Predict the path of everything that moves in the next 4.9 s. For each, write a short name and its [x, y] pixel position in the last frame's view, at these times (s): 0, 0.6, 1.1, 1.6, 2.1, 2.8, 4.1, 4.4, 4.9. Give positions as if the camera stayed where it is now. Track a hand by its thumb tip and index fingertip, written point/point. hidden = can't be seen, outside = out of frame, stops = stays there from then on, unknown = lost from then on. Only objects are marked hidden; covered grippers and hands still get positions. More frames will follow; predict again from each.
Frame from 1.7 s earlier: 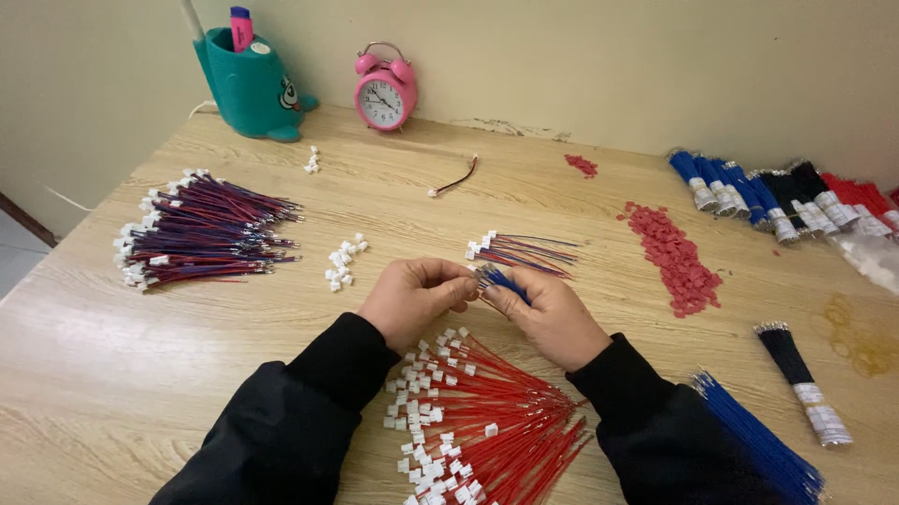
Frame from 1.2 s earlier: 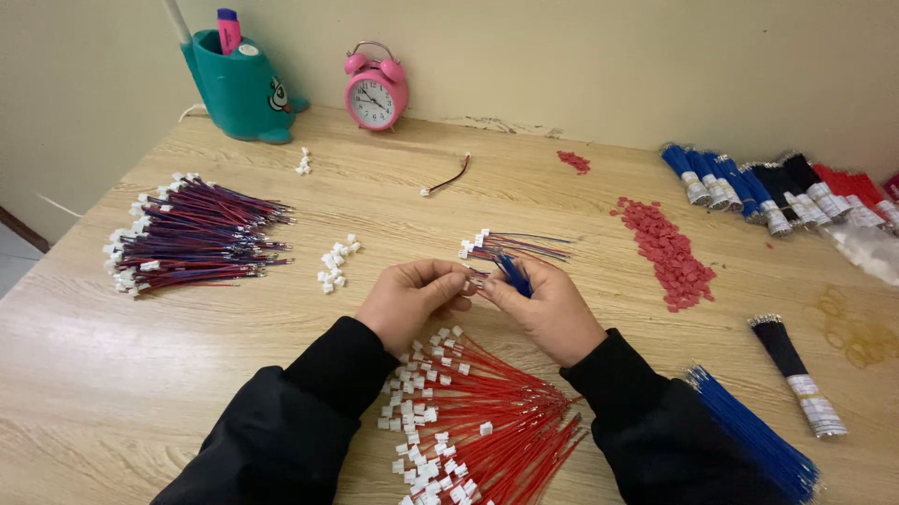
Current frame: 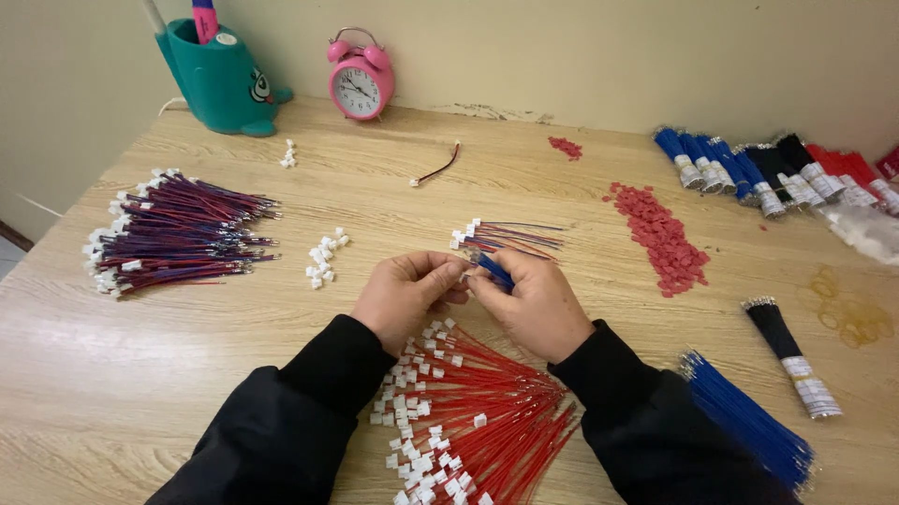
handful of blue wires: [496, 271] [563, 218] [513, 254] [491, 276] [500, 270] [499, 270] [496, 274] [496, 274] [521, 249]
red wire with white connector: [471, 278] [491, 275] hidden hidden hidden hidden hidden hidden hidden
red wire with white connector: hidden hidden hidden [465, 284] [466, 282] [467, 282] [468, 281] [469, 283] [477, 266]
left hand: [460, 266]/[465, 266] [458, 279]/[465, 251] [460, 322]/[460, 313] [453, 273]/[454, 264] [449, 270]/[454, 268] [449, 267]/[452, 268] [451, 269]/[454, 268] [455, 275]/[456, 270] [451, 261]/[455, 258]
right hand: [477, 284]/[478, 282] [548, 208]/[526, 230] [500, 250]/[486, 256] [469, 269]/[474, 288] [477, 277]/[473, 271] [471, 272]/[469, 273] [469, 268]/[472, 280] [473, 272]/[481, 286] [496, 246]/[501, 276]

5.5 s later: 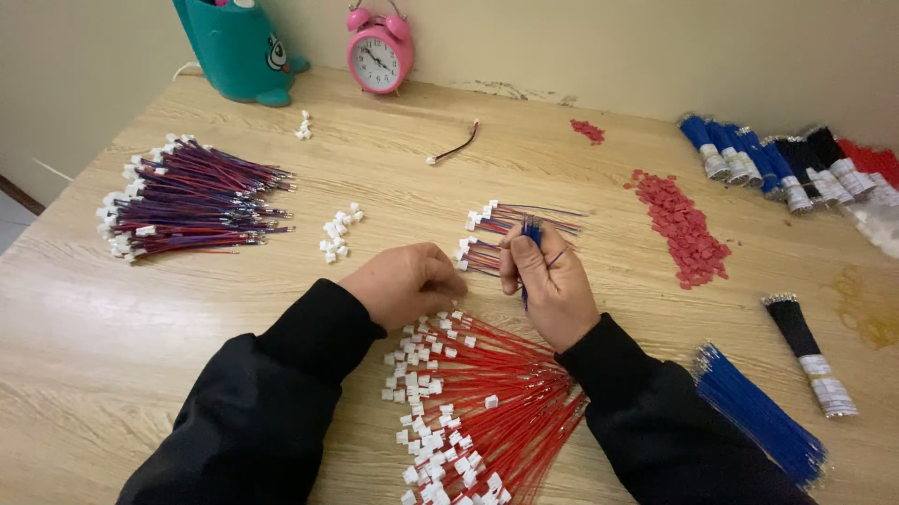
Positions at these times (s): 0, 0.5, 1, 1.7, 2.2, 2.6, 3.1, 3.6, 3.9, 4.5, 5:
handful of blue wires: [531, 244] [501, 258] [515, 242] [508, 257] [518, 251] [512, 256] [511, 255] [505, 262] [551, 221] [506, 291] [517, 252]
red wire with white connector: hidden hidden [485, 286] [481, 273] [484, 264] [482, 268] [482, 266] [483, 267] [505, 251] [498, 260] [492, 264]
red wire with white connector: hidden hidden hidden hidden hidden hidden hidden hidden hidden [497, 317] [496, 283]
left hand: [450, 303]/[462, 292] [459, 315]/[462, 309] [452, 276]/[465, 258] [475, 269]/[476, 260] [465, 259]/[468, 240] [465, 260]/[470, 239] [465, 260]/[470, 240] [472, 264]/[475, 245] [467, 247]/[464, 228] [460, 272]/[469, 251] [472, 265]/[475, 256]
right hand: [515, 235]/[498, 246] [485, 259]/[492, 267] [491, 250]/[505, 275] [485, 264]/[496, 282] [496, 259]/[493, 260] [493, 263]/[498, 264] [491, 263]/[499, 269] [488, 271]/[491, 266] [536, 227]/[530, 238] [485, 314]/[498, 306] [503, 248]/[505, 274]

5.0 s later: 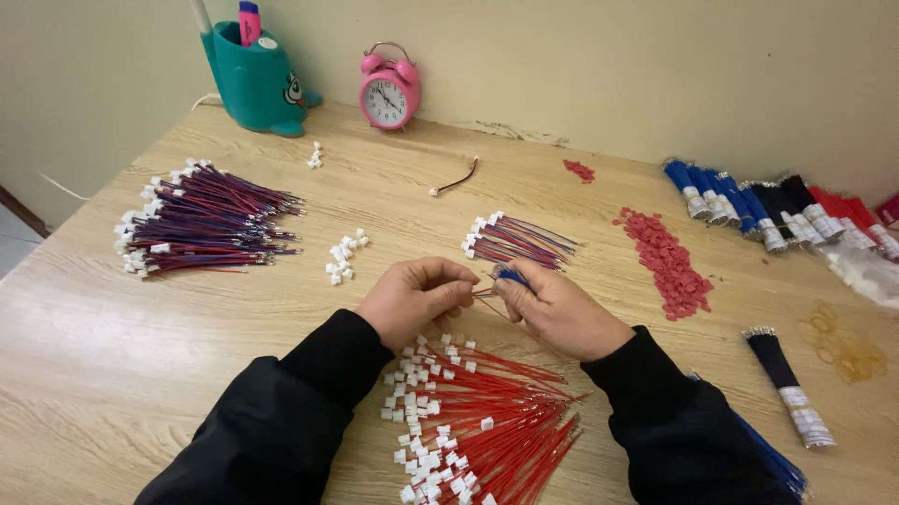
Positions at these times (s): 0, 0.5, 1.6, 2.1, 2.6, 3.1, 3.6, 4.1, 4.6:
handful of blue wires: [514, 279] [512, 281] [521, 277] [519, 278] [516, 278] [507, 282] [641, 233] [561, 262] [484, 270]
red wire with white connector: [493, 309] [492, 305] [482, 291] [482, 292] [483, 291] [481, 293] [498, 281] [491, 281] hidden
left hand: [471, 290]/[474, 282] [472, 290]/[474, 280] [462, 279]/[470, 270] [464, 289]/[470, 273] [467, 290]/[468, 276] [469, 292]/[466, 280] [459, 276]/[458, 258] [479, 342]/[481, 330] [469, 351]/[472, 340]
right hand: [501, 275]/[502, 300] [494, 286]/[494, 301] [491, 285]/[492, 287] [489, 286]/[490, 284] [489, 289]/[490, 286] [487, 293]/[488, 292] [630, 204]/[600, 217] [553, 251]/[529, 256] [473, 274]/[484, 282]

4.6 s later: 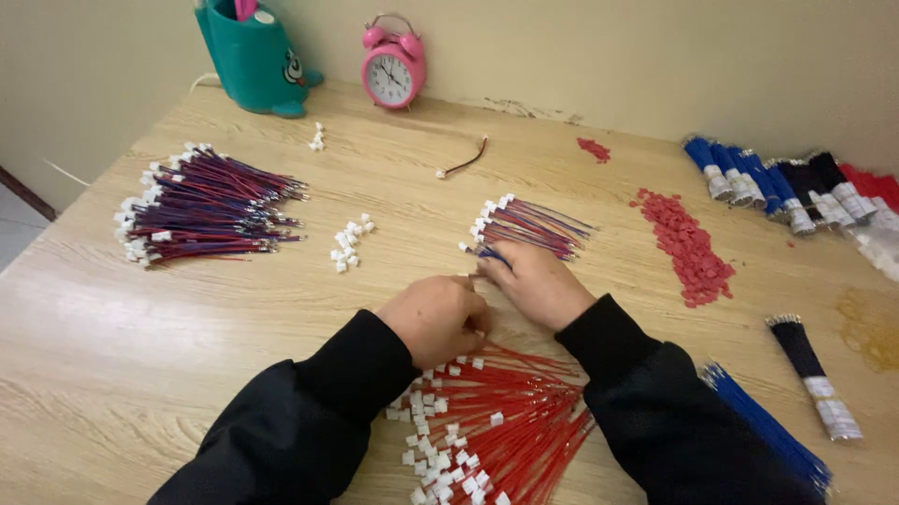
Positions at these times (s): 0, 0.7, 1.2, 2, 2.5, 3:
handful of blue wires: [494, 257] [525, 276] stops
red wire with white connector: [517, 353] [519, 313] [515, 307] [505, 296] stops
left hand: [479, 340]/[482, 329] [477, 291]/[484, 280] [488, 285]/[488, 278] [479, 279]/[484, 267] stops
right hand: [483, 261]/[494, 269] [500, 282]/[502, 287] [499, 280]/[503, 290] [504, 279]/[502, 280] [498, 279]/[501, 282] [502, 281]/[510, 288]

